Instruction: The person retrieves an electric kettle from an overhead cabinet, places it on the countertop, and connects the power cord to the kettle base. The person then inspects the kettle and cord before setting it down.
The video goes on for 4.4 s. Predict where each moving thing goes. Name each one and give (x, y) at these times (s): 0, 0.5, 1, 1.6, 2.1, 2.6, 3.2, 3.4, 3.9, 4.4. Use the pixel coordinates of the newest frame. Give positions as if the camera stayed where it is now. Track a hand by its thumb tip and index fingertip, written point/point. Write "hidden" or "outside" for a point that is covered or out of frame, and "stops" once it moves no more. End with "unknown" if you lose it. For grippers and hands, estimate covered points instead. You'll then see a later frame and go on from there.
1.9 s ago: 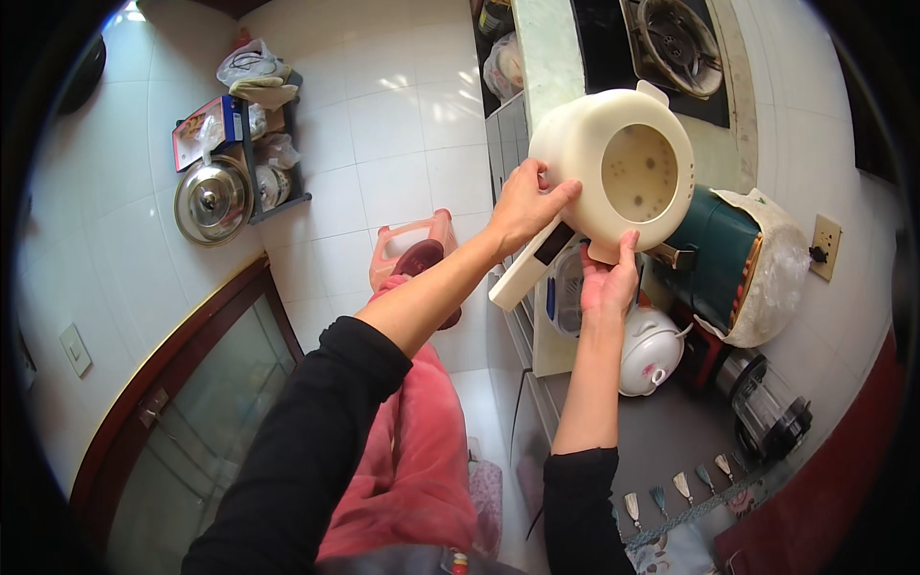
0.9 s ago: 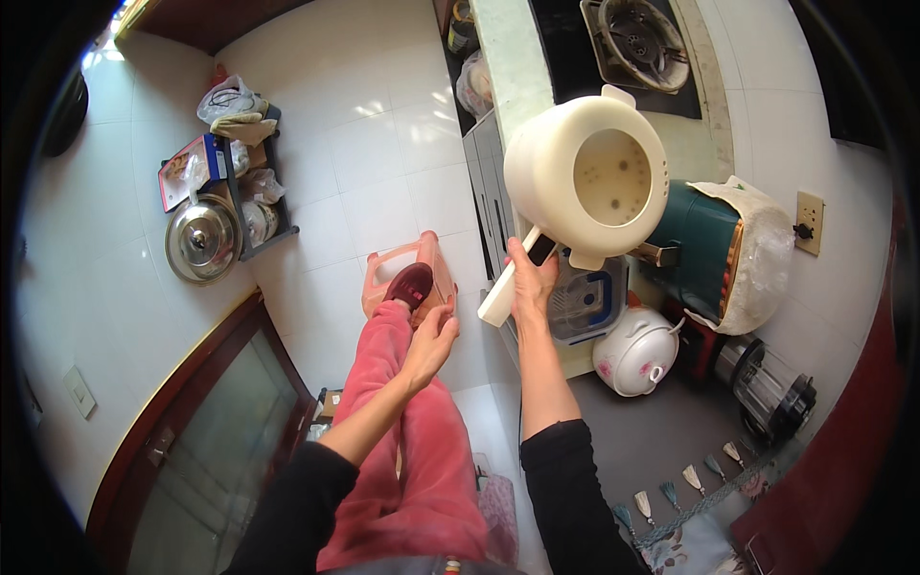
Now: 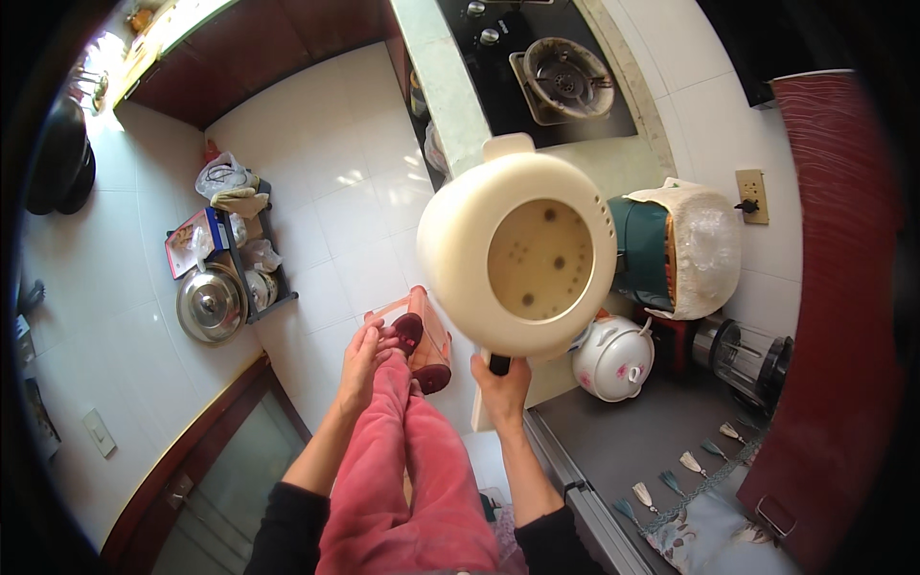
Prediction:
cream electric kettle pot with long handle: (503, 266) (546, 393) (602, 522) (580, 531) (614, 551) (668, 549) outside outside outside (756, 481)
cream lid with round window: (535, 259) (577, 406) (684, 549) outside outside (777, 536) (807, 547) (822, 537) hidden hidden
left hand: (372, 328)/(383, 323) (402, 354)/(444, 339) (521, 508)/(533, 416) (511, 544)/(530, 492) (567, 493)/(582, 443) (656, 444)/(662, 386) (809, 515)/(778, 388) unknown
right hand: (478, 352)/(493, 340) (502, 494)/(518, 484) (557, 570)/(579, 545) outside/(576, 562) outside/(593, 571) outside/(632, 570) outside outside unknown

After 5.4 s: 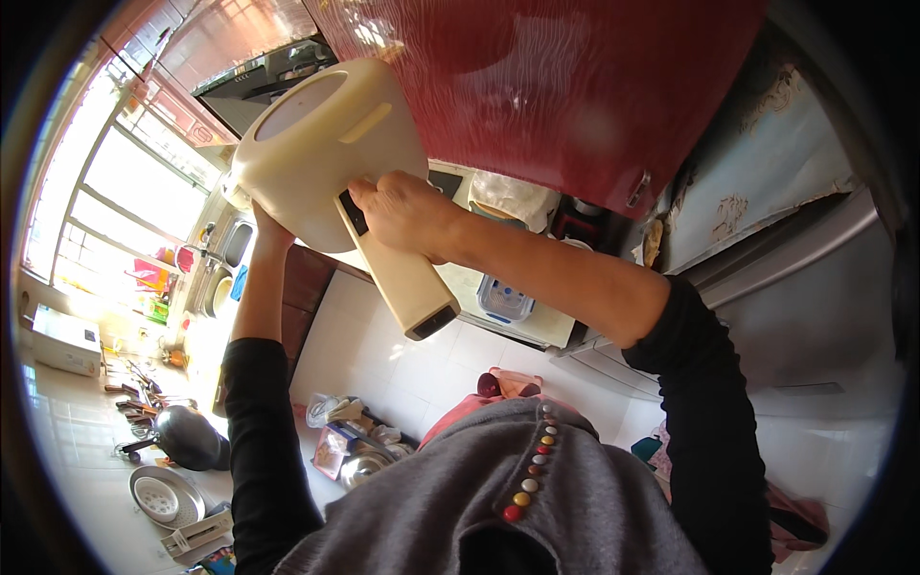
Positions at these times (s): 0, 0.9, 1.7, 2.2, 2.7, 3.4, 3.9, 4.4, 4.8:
cream electric kettle pot with long handle: (342, 184) (304, 153) (343, 201) (363, 232) (398, 241) (439, 271) (454, 279) (455, 291) (457, 307)
cream lid with round window: (305, 112) (266, 81) (301, 132) (335, 161) (380, 194) (436, 244) (452, 259) (452, 275) (454, 294)
left hand: (257, 174)/(282, 160) (228, 157)/(252, 144) (272, 190)/(284, 173) (290, 204)/(299, 187) (321, 229)/(328, 212) (353, 263)/(371, 248) (358, 270)/(386, 258) (368, 271)/(395, 264) (381, 300)/(395, 288)
right hand: (380, 224)/(359, 196) (330, 199)/(327, 183) (340, 293)/(365, 233) (374, 318)/(402, 277) (433, 333)/(455, 305) (490, 365)/(489, 325) (506, 375)/(503, 332) (511, 385)/(507, 348) (514, 391)/(512, 354)

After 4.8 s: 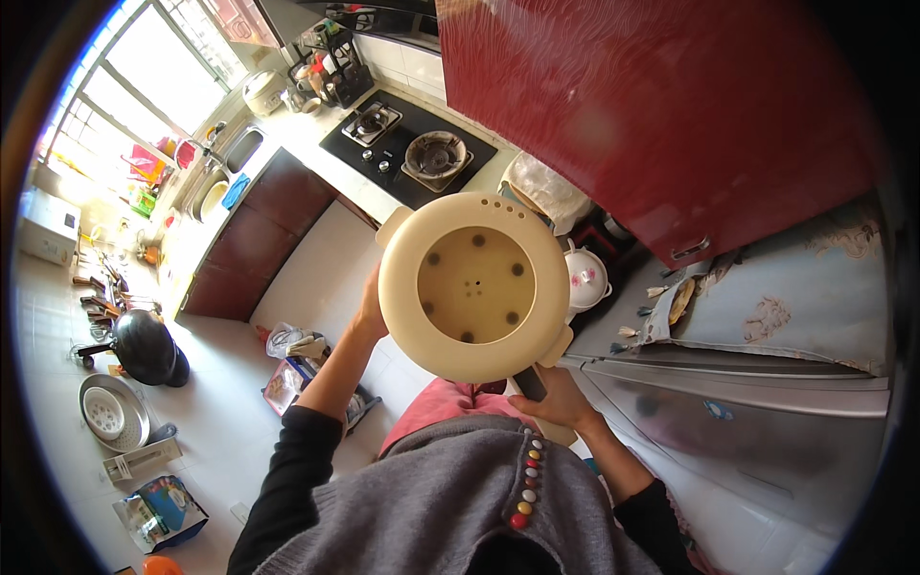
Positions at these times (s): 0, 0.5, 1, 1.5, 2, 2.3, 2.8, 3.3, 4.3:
cream electric kettle pot with long handle: (474, 299) (439, 332) (423, 334) (447, 326) (485, 317) (495, 304) (464, 279) (450, 258) (459, 246)
cream lid with round window: (476, 285) (435, 315) (414, 314) (440, 308) (484, 298) (497, 282) (466, 258) (447, 239) (458, 231)
right hand: (511, 404)/(516, 363) (496, 404)/(499, 377) (472, 401)/(478, 380) (486, 393)/(496, 382) (513, 387)/(523, 368) (522, 369)/(532, 349) (490, 334)/(498, 317) (463, 301)/(471, 298) (464, 289)/(472, 288)

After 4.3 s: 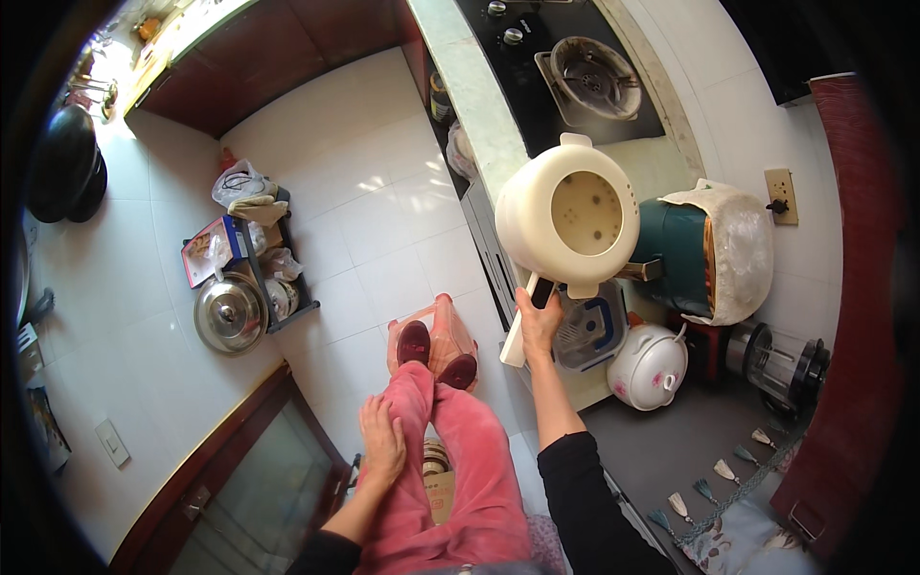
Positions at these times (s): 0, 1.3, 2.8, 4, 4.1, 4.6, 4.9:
cream lid with round window: (584, 214) (593, 208) (593, 208) (593, 208) (593, 209) (602, 210) (574, 172)
left hand: (398, 420)/(388, 401) (440, 267)/(456, 232) (274, 308)/(273, 310) (539, 136)/(541, 143) (546, 141)/(556, 150) (554, 145)/(564, 149) (513, 115)/(532, 133)
right hand: (521, 289)/(529, 292) (498, 403)/(513, 381) (516, 387)/(524, 378) (607, 287)/(607, 277) (602, 278)/(600, 269) (618, 290)/(614, 282) (597, 253)/(603, 250)

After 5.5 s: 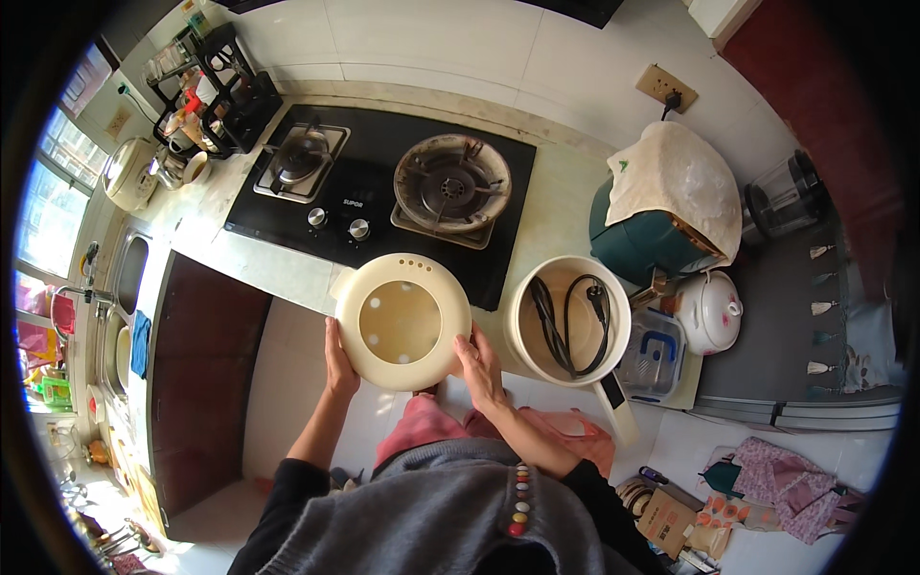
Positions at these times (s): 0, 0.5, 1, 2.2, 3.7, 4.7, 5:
cream lid with round window: (401, 321) (415, 305) (415, 302) (421, 298) stops
black power cord: (566, 325) (566, 325) (566, 325) (566, 325) (581, 325) (594, 315) (622, 315)
left hand: (329, 320)/(354, 310) (348, 294)/(349, 278) (348, 289)/(351, 274) (332, 294)/(341, 281) (555, 314)/(561, 310) (591, 276)/(595, 272) (620, 262)/(623, 263)
right hand: (458, 337)/(461, 321) (465, 327)/(468, 316) (463, 324)/(467, 314) (569, 363)/(570, 351) (542, 346)/(539, 349) (624, 344)/(625, 333) (674, 325)/(674, 312)

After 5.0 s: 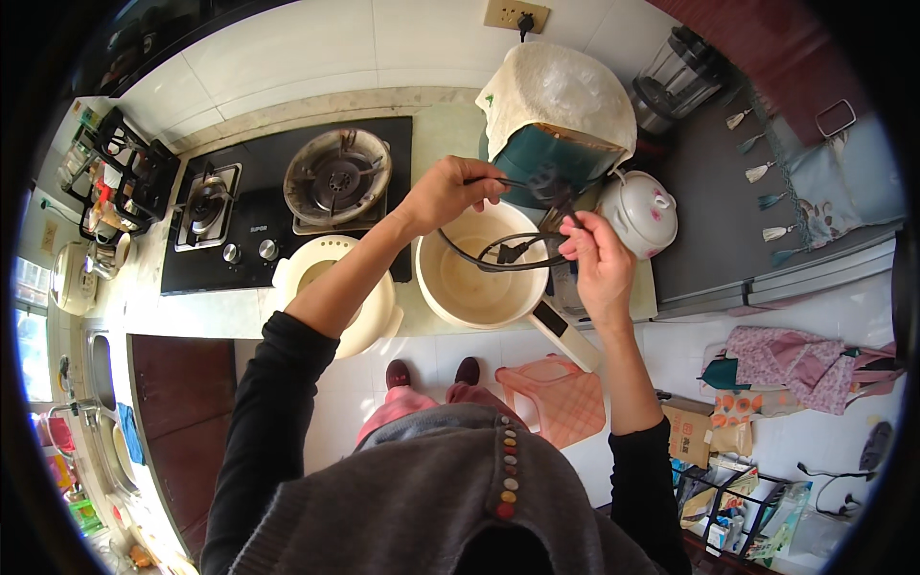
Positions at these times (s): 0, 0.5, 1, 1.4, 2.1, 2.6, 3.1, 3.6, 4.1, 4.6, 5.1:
black power cord: (517, 237) (596, 243) (672, 328) (679, 366) (677, 301) (719, 319) (696, 363) (689, 347) (689, 376) (683, 368) (677, 365)
left hand: (497, 187)/(504, 188) (553, 191)/(557, 203) (630, 290)/(635, 293) (623, 303)/(641, 303) (514, 286)/(521, 283) (524, 240)/(528, 254) (474, 321)/(474, 339) (539, 353)/(553, 354) (609, 357)/(613, 361) (610, 370)/(621, 365) (588, 351)/(583, 356)
right hand: (577, 229)/(574, 217) (703, 223)/(690, 216) (817, 352)/(808, 331) (823, 445)/(832, 414) (847, 375)/(852, 348) (827, 391)/(830, 377) (785, 408)/(785, 397) (778, 423)/(778, 414) (760, 453)/(756, 446) (708, 435)/(707, 426) (740, 445)/(737, 424)

